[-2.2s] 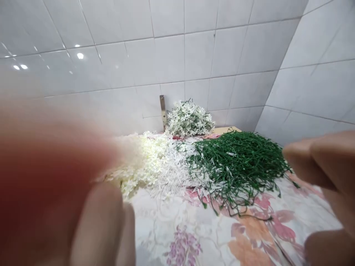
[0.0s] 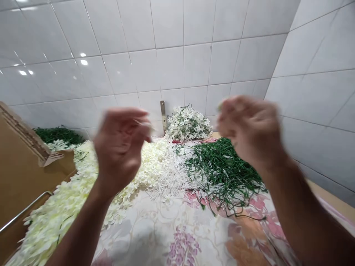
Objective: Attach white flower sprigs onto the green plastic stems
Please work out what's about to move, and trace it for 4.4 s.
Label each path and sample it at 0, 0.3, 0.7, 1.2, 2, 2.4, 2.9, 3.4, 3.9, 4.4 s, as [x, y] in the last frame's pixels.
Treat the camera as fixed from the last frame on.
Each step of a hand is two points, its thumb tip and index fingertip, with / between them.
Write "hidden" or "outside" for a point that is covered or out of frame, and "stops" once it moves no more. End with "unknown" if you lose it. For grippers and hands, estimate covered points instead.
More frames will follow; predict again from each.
small white sprig: [145, 124] [172, 140] [172, 137] [173, 139] [173, 136] [172, 136] [173, 135] [174, 137] stops
left hand: [152, 131]/[148, 119] [175, 140]/[171, 127] [173, 140]/[167, 128] [182, 144]/[179, 130] [173, 132]/[170, 135] [174, 134]/[171, 137] [174, 134]/[173, 137] [174, 138]/[174, 140] stops
right hand: [222, 104]/[219, 124] [180, 138]/[182, 147] [178, 140]/[180, 144] [175, 138]/[178, 141] [177, 129]/[180, 141] [176, 132]/[177, 142] [175, 132]/[181, 148] [177, 132]/[181, 146] [175, 135]/[179, 148] [175, 134]/[178, 148]

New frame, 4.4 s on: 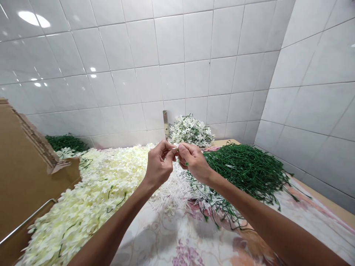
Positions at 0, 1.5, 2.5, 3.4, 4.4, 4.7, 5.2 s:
green plastic stem: [178, 153] [182, 150] [179, 156] [178, 165] [182, 154] [183, 151] [183, 149]
white artificial blossom: hidden hidden hidden [170, 165] [177, 149] [180, 147] [183, 145]
left hand: [177, 148]/[175, 153] [173, 172]/[173, 175] [150, 176]/[157, 179] [168, 163]/[166, 167] [173, 151]/[170, 155] [171, 148]/[172, 151] [170, 148]/[162, 147]
right hand: [178, 145]/[180, 158] [180, 141]/[186, 157] [177, 154]/[193, 155] [172, 167]/[168, 165] [174, 154]/[179, 155] [176, 151]/[181, 153] [178, 147]/[188, 149]

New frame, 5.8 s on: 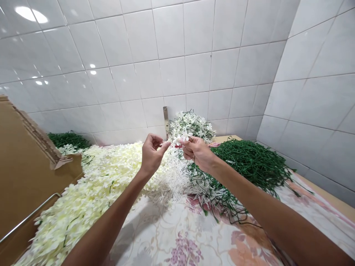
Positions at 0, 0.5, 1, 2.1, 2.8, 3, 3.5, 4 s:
white artificial blossom: [183, 139] [184, 138] [178, 145] [174, 148] [174, 147] [174, 147] [174, 148] [173, 145]
left hand: [171, 142]/[162, 140] [176, 148]/[170, 136] [175, 149]/[172, 143] [171, 149]/[175, 141] [173, 148]/[173, 141] [172, 143]/[173, 139] [177, 144]/[174, 148] [176, 141]/[174, 145]
right hand: [178, 140]/[188, 144] [179, 140]/[190, 144] [175, 150]/[183, 148] [175, 150]/[175, 152] [175, 149]/[172, 150] [176, 148]/[175, 152] [174, 144]/[177, 149] [183, 134]/[180, 142]

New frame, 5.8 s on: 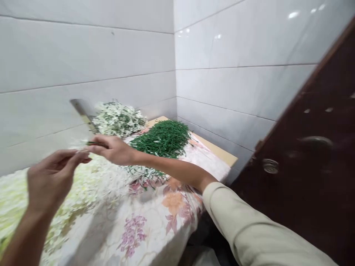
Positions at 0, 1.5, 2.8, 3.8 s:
green plastic stem: [93, 143] [93, 148] [98, 150] [100, 148]
white artificial blossom: [81, 144] [88, 151] [92, 149] [93, 150]
left hand: [88, 153]/[84, 152] [85, 153]/[90, 155] [92, 153]/[93, 160] [97, 152]/[93, 142]
right hand: [82, 150]/[92, 151] [84, 150]/[95, 155] [90, 151]/[101, 157] [96, 149]/[104, 150]

